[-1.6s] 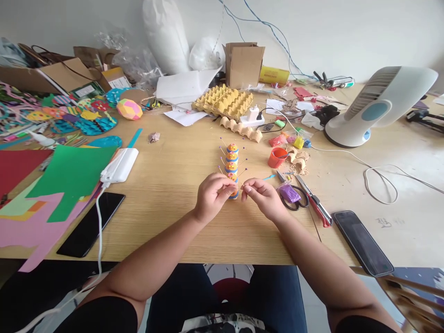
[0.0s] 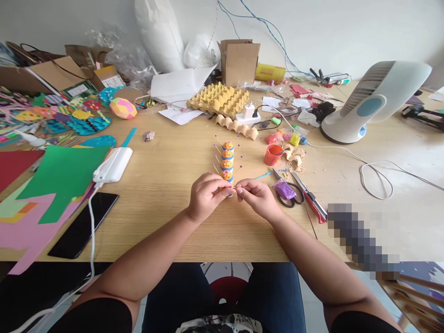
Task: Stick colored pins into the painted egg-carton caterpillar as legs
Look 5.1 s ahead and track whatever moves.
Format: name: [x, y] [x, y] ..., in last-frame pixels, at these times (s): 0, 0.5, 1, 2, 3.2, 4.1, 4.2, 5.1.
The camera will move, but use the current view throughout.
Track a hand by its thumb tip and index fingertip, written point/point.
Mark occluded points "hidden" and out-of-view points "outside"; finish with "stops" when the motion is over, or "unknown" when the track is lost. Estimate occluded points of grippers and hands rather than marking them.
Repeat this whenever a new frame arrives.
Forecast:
thin stick pin with purple tip: [234, 189] [233, 189] [234, 184] [234, 185] [215, 184] [217, 188] stops
left hand: [234, 190]/[231, 187] [235, 189]/[232, 189] [230, 183]/[233, 185] [235, 188]/[235, 185] [211, 176]/[209, 176] [215, 180]/[211, 181] stops
right hand: [235, 190]/[235, 192] [234, 192]/[233, 193] [237, 186]/[236, 190] [237, 188]/[237, 191] [227, 197]/[228, 182] stops

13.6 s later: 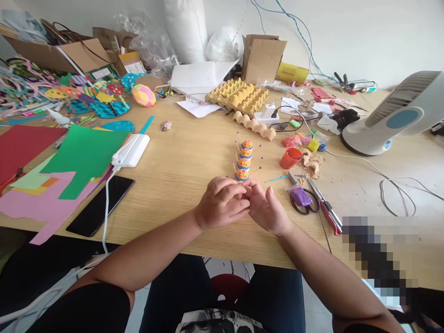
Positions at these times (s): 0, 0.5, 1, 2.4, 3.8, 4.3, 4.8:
left hand: [247, 206]/[246, 205] [243, 199]/[243, 197] [243, 201]/[248, 196] [240, 197]/[244, 194] stops
right hand: [270, 185]/[242, 189] [260, 190]/[245, 185] [246, 200]/[246, 198] [271, 178]/[269, 176] [297, 153]/[295, 152] [289, 158]/[296, 153] unknown

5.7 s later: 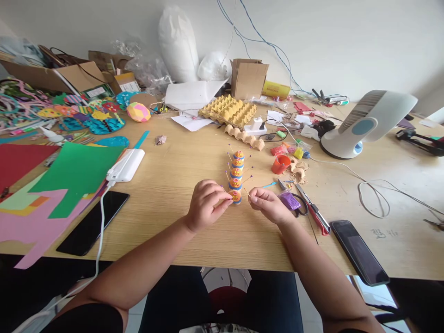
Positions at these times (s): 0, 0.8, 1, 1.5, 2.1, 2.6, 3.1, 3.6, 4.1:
thin stick pin with purple tip: [247, 193] [245, 195] [246, 194] [246, 192] [242, 199] [242, 199] [243, 198] [240, 204] [242, 202]
left hand: [230, 199]/[230, 198] [217, 190]/[215, 190] [213, 187]/[213, 188] [229, 196]/[224, 194] [236, 208]/[233, 203] [235, 205]/[236, 201] [233, 204]/[233, 205] stops
right hand: [251, 197]/[251, 202] [250, 200]/[249, 203] [251, 199]/[250, 203] [249, 201]/[249, 201] [237, 207]/[237, 213] [237, 205]/[236, 207] [238, 202]/[238, 205] [242, 200]/[242, 203] [251, 193]/[249, 197]

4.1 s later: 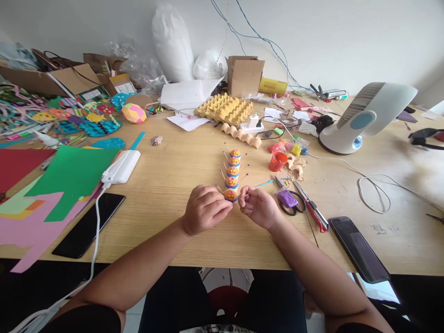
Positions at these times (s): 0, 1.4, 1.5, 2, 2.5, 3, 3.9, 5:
thin stick pin with purple tip: [238, 201] [233, 204] [234, 204] [232, 200] [233, 198] [234, 197] [246, 188] [232, 202]
left hand: [229, 205]/[230, 205] [230, 204]/[229, 204] [230, 205]/[228, 205] [227, 203]/[228, 204] [227, 202]/[231, 200] [227, 201]/[229, 199] [220, 197]/[218, 197] [228, 202]/[229, 200]
right hand: [247, 191]/[245, 195] [236, 196]/[235, 208] [236, 196]/[235, 208] [236, 197]/[236, 209] [236, 198]/[232, 207] [237, 199]/[229, 205] [245, 190]/[245, 204] [233, 207]/[231, 219]

